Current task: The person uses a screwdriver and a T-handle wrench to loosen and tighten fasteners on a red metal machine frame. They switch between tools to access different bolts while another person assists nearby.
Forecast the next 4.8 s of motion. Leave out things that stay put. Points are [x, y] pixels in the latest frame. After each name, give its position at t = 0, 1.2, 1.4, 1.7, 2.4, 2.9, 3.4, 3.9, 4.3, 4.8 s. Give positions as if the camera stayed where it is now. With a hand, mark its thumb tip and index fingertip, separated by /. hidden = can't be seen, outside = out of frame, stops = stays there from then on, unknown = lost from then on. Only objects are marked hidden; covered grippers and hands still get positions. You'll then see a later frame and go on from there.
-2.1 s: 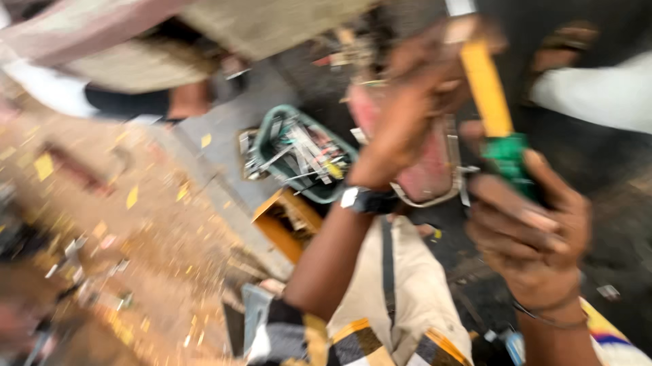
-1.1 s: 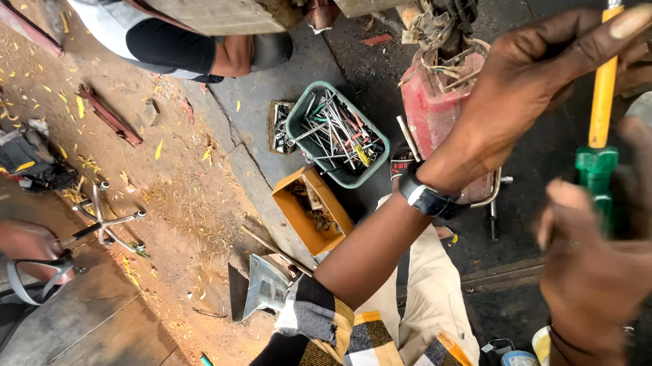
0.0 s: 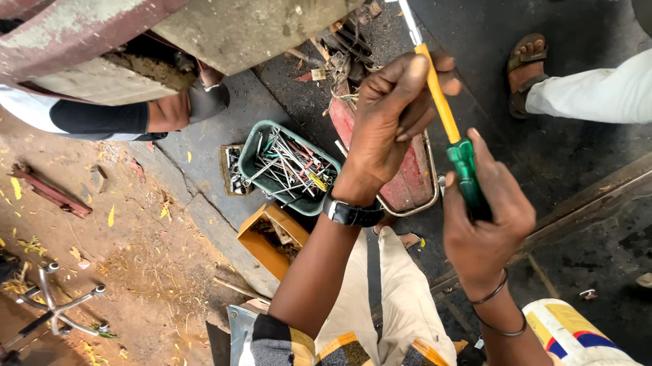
screwdriver with green handle and yellow shaft: [446, 117] [426, 134] [414, 141] [400, 147] [440, 178] [432, 172] [428, 132] [404, 117] [401, 114] [416, 117]
small red metal plate: hidden [392, 15] [378, 18] outside [307, 13] [336, 21] [332, 5] [324, 5] [336, 4] [336, 4]
left hand: [414, 60]/[445, 70] [358, 38]/[395, 32] [341, 21]/[382, 29] [329, 13]/[350, 38] [316, 18]/[347, 14] [348, 28]/[365, 41] outside/[363, 52] [348, 4]/[363, 52] [371, 38]/[402, 45] [390, 53]/[404, 63]
right hand: [442, 167]/[476, 122] [425, 192]/[446, 148] [423, 203]/[436, 156] [412, 204]/[414, 180] [460, 245]/[467, 212] [465, 226]/[466, 193] [455, 198]/[456, 163] [426, 170]/[419, 134] [434, 158]/[399, 140] [415, 168]/[427, 130]

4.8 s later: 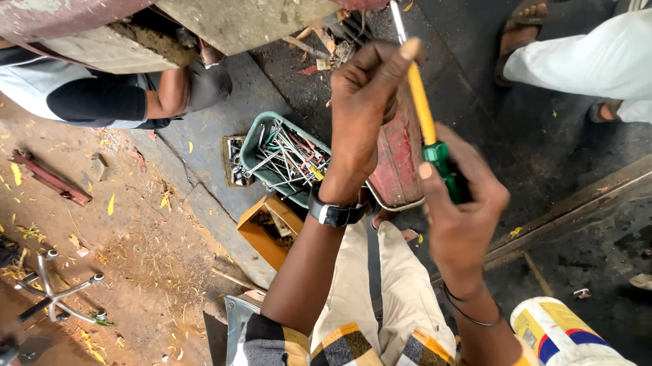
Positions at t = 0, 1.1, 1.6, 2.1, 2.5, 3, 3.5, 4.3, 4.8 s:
screwdriver with green handle and yellow shaft: [426, 117] [394, 134] [401, 193] [368, 263] [356, 297] [356, 302] [331, 268] [332, 145] [340, 143]
small red metal plate: [362, 3] [328, 41] [337, 124] [316, 230] [315, 267] hidden hidden hidden hidden
left hand: [403, 52]/[415, 63] [361, 21]/[359, 34] [342, 128]/[355, 122] [328, 222]/[333, 220] [327, 247]/[332, 245] [326, 259]/[328, 253] [305, 233]/[311, 223] [301, 66]/[325, 74] [313, 67]/[337, 72]
right hand: [423, 168]/[436, 130] [399, 194]/[412, 157] [419, 219]/[416, 203] [394, 286]/[390, 275] [373, 312]/[369, 302] [367, 311]/[364, 303] [340, 286]/[336, 271] [352, 182]/[348, 139] [362, 181]/[353, 141]

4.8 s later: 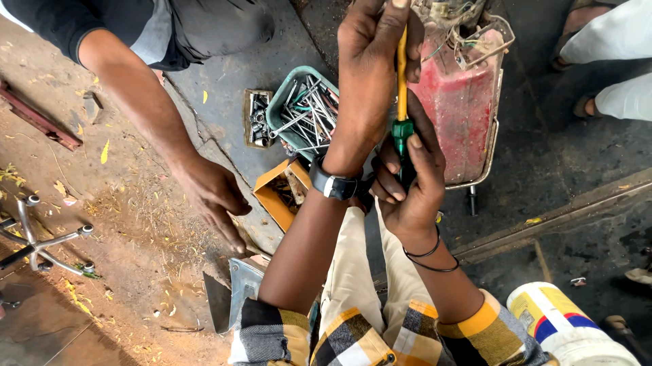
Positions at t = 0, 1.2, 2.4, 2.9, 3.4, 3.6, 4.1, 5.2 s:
screwdriver with green handle and yellow shaft: [402, 97] [414, 103] [406, 98] [400, 103] [398, 110] [399, 111] [391, 133] [415, 182]
left hand: [399, 2]/[419, 14] [408, 59]/[425, 38] [400, 57]/[417, 42] [390, 62]/[414, 42] [378, 49]/[396, 28] [370, 26]/[372, 9] [370, 10]/[372, 10] outside
right hand: [419, 141]/[408, 99] [436, 164]/[399, 136] [396, 172]/[398, 137] [421, 157]/[386, 148] [404, 124]/[390, 127] [389, 127]/[404, 130] [391, 148]/[393, 160] [410, 178]/[413, 191]

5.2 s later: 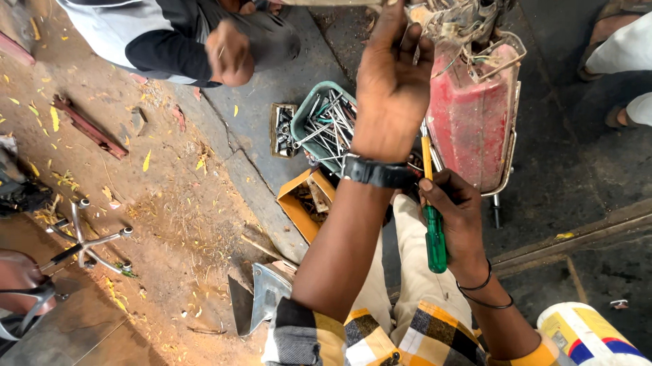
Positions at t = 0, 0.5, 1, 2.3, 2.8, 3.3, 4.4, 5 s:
screwdriver with green handle and yellow shaft: [429, 188] [452, 183] [410, 106] [426, 103] [438, 105] [436, 105] [433, 104] [417, 110]
left hand: [389, 13]/[396, 10] [383, 47]/[392, 48] [396, 20]/[413, 28] [424, 47]/[428, 55] [437, 45]/[458, 46] [423, 44]/[453, 31] [414, 29]/[425, 11] [378, 5]/outside
right hand: [424, 184]/[428, 197] [451, 183]/[444, 194] [414, 97]/[403, 55] [434, 146]/[447, 96] [435, 172]/[438, 126] [452, 181]/[436, 141] [412, 165]/[432, 116] [408, 177]/[426, 139]

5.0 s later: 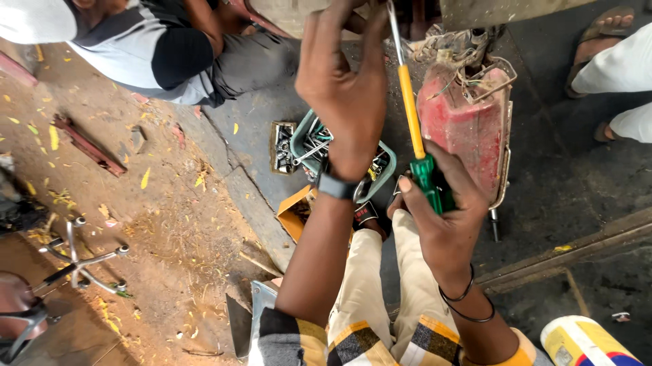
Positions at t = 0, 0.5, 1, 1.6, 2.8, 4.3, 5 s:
screwdriver with green handle and yellow shaft: [413, 122] [422, 149] [412, 136] [425, 136] [444, 127] [443, 134] [433, 136]
left hand: [373, 25]/[358, 7] [356, 74]/[358, 73] [415, 66]/[427, 61] [425, 71]/[434, 67] [447, 62]/[459, 82] [434, 80]/[449, 82] [432, 75]/[447, 87]
right hand: [405, 185]/[421, 149] [421, 202]/[424, 171] [417, 181]/[405, 153] [447, 171]/[414, 150] [441, 167]/[432, 126] [447, 171]/[430, 148] [427, 183]/[432, 144]

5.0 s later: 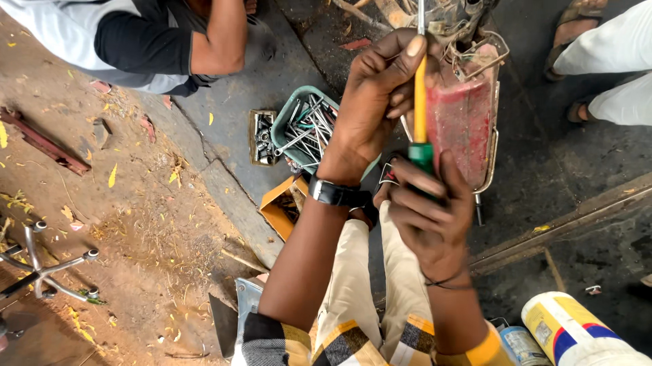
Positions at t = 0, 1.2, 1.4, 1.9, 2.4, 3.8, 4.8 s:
screwdriver with green handle and yellow shaft: [420, 112] [419, 117] [413, 119] [420, 128] [413, 126] [397, 229] [390, 255]
left hand: [419, 45]/[434, 58] [415, 52]/[434, 57] [411, 61]/[430, 58] [411, 67]/[430, 72] [407, 70]/[422, 61] [365, 167]/[380, 168] [362, 214]/[364, 209]
right hand: [415, 162]/[418, 122] [443, 163]/[410, 130] [410, 164]/[408, 138] [412, 134]/[411, 132] [401, 139]/[406, 134] [377, 216]/[377, 200] [376, 245]/[376, 237]

